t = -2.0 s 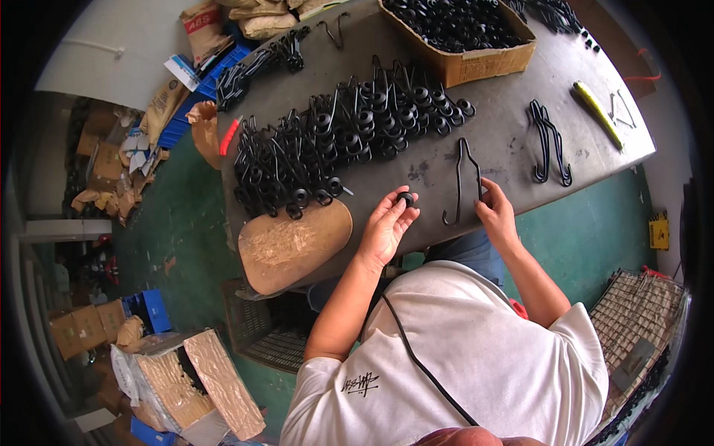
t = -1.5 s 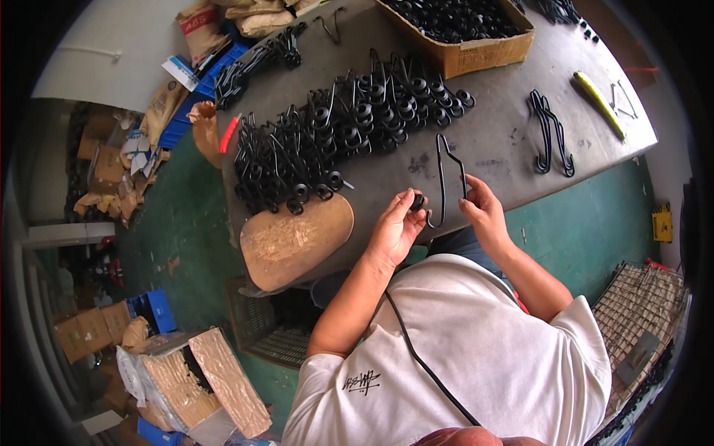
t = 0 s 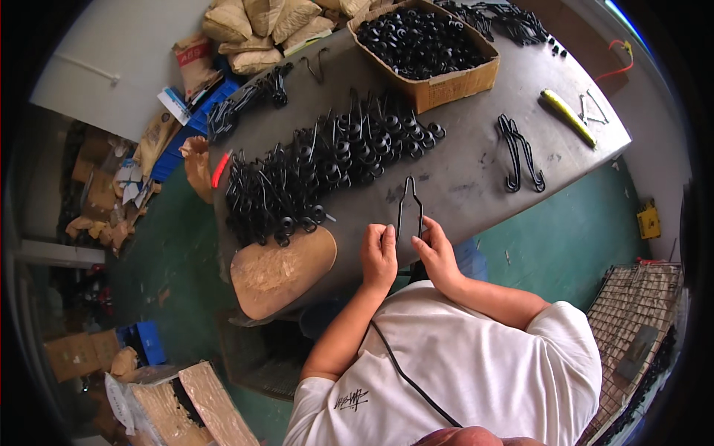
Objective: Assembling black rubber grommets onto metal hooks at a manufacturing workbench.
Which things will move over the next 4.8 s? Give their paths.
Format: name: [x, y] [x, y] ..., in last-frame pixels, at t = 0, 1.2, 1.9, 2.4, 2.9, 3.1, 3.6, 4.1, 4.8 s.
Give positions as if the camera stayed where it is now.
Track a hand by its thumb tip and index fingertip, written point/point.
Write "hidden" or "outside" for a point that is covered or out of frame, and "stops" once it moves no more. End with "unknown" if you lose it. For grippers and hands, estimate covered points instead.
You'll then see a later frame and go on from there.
black metal double hook: [409, 212] [395, 214] [356, 221] [355, 221] [356, 222] [354, 220] [352, 228] [269, 207] hidden
black rubber grommet: hidden [437, 80] [403, 232] [392, 242] [393, 244] [392, 242] [387, 254] hidden hidden
left hand: [391, 228]/[388, 236] [400, 226]/[373, 205] [375, 224]/[344, 215] [379, 226]/[348, 215] [373, 223]/[350, 217] [371, 222]/[350, 217] [372, 229]/[347, 225] [281, 204]/[246, 201] [245, 195]/[226, 191]
right hand: [413, 239]/[419, 218] [438, 78]/[432, 79] [407, 236]/[401, 222] [390, 251]/[388, 228] [389, 249]/[391, 235] [391, 248]/[392, 235] [388, 259]/[380, 242] [388, 242]/[377, 209] [514, 153]/[532, 143]

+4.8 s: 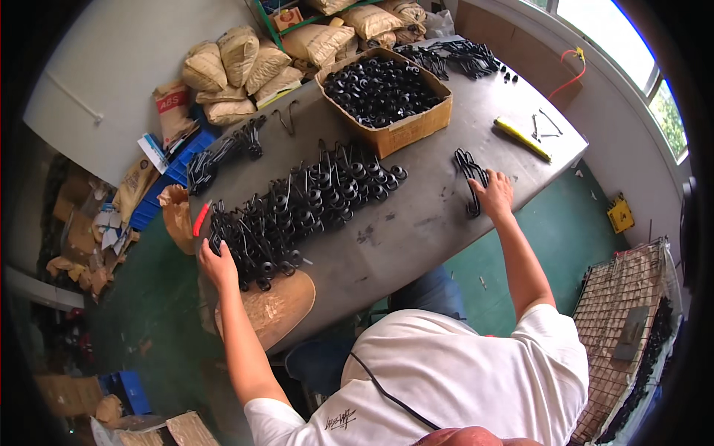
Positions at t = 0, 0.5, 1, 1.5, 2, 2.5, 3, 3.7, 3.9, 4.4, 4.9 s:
black metal double hook: [473, 178] [469, 175] [474, 156] [413, 223] [413, 223] [413, 223] [415, 223] [391, 241] [391, 244] [386, 251] [385, 246]
black rubber grommet: hidden hidden hidden hidden hidden [373, 244] [358, 255] [371, 263] [374, 263] [376, 270] [365, 270]
left hand: [225, 242]/[207, 239] [325, 255]/[310, 239] [365, 268]/[355, 249] [369, 268]/[356, 249] [369, 267]/[356, 248] [369, 256]/[367, 241] [350, 260]/[352, 251] [360, 263]/[366, 255] [363, 264]/[371, 255] [367, 268]/[380, 257] [368, 267]/[368, 264]
right hand: [473, 181]/[490, 169] [464, 174]/[481, 166] [469, 165]/[485, 156] [410, 176]/[417, 164] [396, 113]/[403, 105] [377, 250]/[380, 241] [424, 237]/[427, 208] [399, 249]/[399, 232] [398, 250]/[399, 233] [394, 258]/[394, 241] [390, 266]/[396, 244]

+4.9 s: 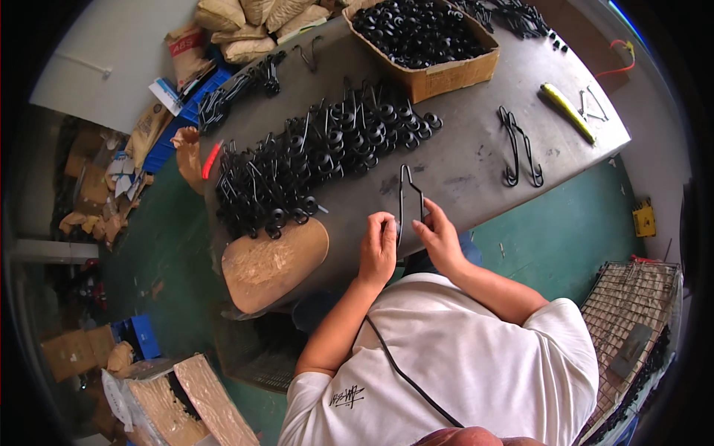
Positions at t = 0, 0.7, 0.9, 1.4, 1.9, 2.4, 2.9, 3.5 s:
black metal double hook: [411, 202] [399, 204] [394, 205] [399, 204] [363, 210] [354, 209] [355, 213] [353, 219]
black rubber grommet: hidden hidden hidden [446, 52] [410, 221] [391, 235] [391, 235] [382, 246]
left hand: [390, 223]/[390, 220] [389, 223]/[380, 224] [386, 224]/[376, 224] [410, 216]/[382, 189] [383, 213]/[352, 203] [374, 215]/[350, 204] [368, 214]/[354, 207] [368, 221]/[346, 215]
right hand: [413, 224]/[423, 201] [446, 83]/[450, 72] [444, 55]/[445, 51] [451, 48]/[446, 47] [410, 228]/[405, 212] [389, 243]/[386, 225] [389, 242]/[389, 226] [383, 256]/[376, 234]

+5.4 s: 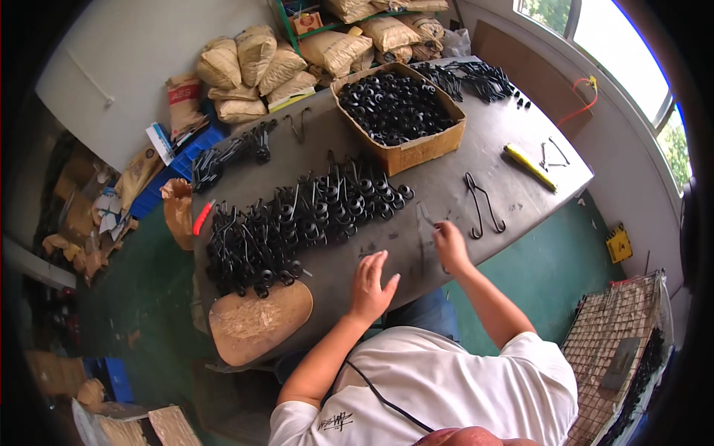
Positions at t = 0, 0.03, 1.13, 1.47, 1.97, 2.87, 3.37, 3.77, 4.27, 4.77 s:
black metal double hook: [431, 236] [421, 240] [414, 246] [414, 246] [416, 245] [392, 266] [388, 271] [385, 267] [377, 273] [376, 272]
black rubber grommet: hidden hidden [376, 196] [380, 280] [362, 276] [378, 283] [383, 293] [365, 290] [353, 293] [358, 293]
left hand: [392, 277]/[382, 253] [398, 280]/[389, 255] [365, 274]/[350, 253] [377, 283]/[375, 271] [350, 275]/[358, 271] [370, 283]/[370, 278] [377, 290]/[383, 285] [371, 284]/[369, 283] [364, 287]/[356, 288] [369, 289]/[360, 283]
right hand: [439, 228]/[441, 218] [427, 236]/[429, 225] [380, 184]/[374, 185] [386, 266]/[383, 271] [426, 254]/[431, 235] [399, 273]/[399, 258] [398, 277]/[398, 262] [387, 287]/[395, 268] [421, 173]/[420, 166] [395, 136]/[394, 131]

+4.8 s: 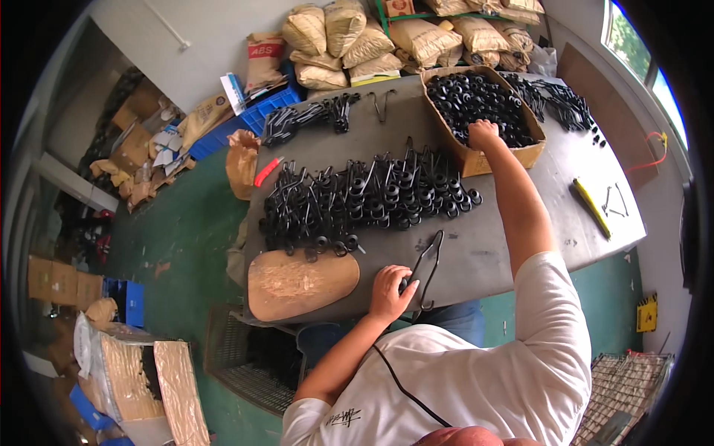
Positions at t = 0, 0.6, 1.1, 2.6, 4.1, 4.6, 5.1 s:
black metal double hook: [426, 268] [430, 266] [393, 258] [384, 258] hidden hidden hidden
black metal double hook: [539, 229] [539, 229] [539, 229] [539, 229] [539, 231] [477, 240] [477, 240]
black rubber grommet: hidden [478, 226] [433, 283] [412, 285] hidden hidden hidden
left hand: [415, 283]/[409, 274] [433, 279]/[417, 251] [411, 267]/[387, 252] [399, 263]/[383, 256] [311, 194]/[294, 180] [450, 292]/[456, 268] [447, 285]/[449, 271]
right hand: [474, 141]/[473, 135] [479, 228]/[475, 213] [433, 287]/[433, 275] [408, 288]/[415, 278] [540, 242]/[548, 234] [495, 157]/[498, 156] [484, 143]/[484, 140]

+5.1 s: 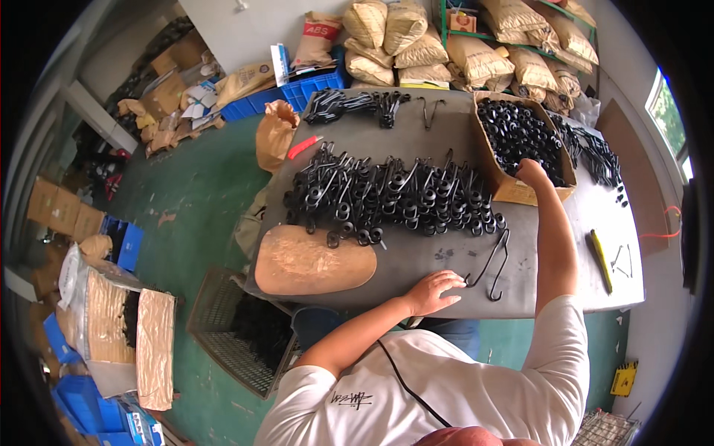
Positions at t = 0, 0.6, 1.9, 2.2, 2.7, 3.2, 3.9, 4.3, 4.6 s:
black metal double hook: [493, 264] [493, 264] [471, 274] [465, 277] [468, 271] [443, 264] [448, 270] [443, 263] [433, 258]
black rubber grommet: hidden [454, 264] [446, 283] [448, 291] [440, 283] [417, 279] hidden hidden hidden
black rubber grommet: hidden hidden hidden hidden hidden hidden [534, 173] [489, 284] [456, 294]
left hand: [457, 299]/[462, 286] [452, 274]/[453, 258] [438, 278]/[446, 273] [441, 282]/[450, 281] [449, 280]/[446, 281] [429, 279]/[423, 273] [449, 279]/[436, 251] [446, 275]/[434, 249] [442, 271]/[425, 246]
right hand: [521, 173]/[520, 171] [466, 271]/[462, 257] [474, 289]/[479, 271] [469, 293]/[474, 275] [460, 295]/[473, 278] [522, 164]/[517, 158] [535, 170]/[534, 163] [493, 283]/[492, 273] [453, 297]/[457, 283]

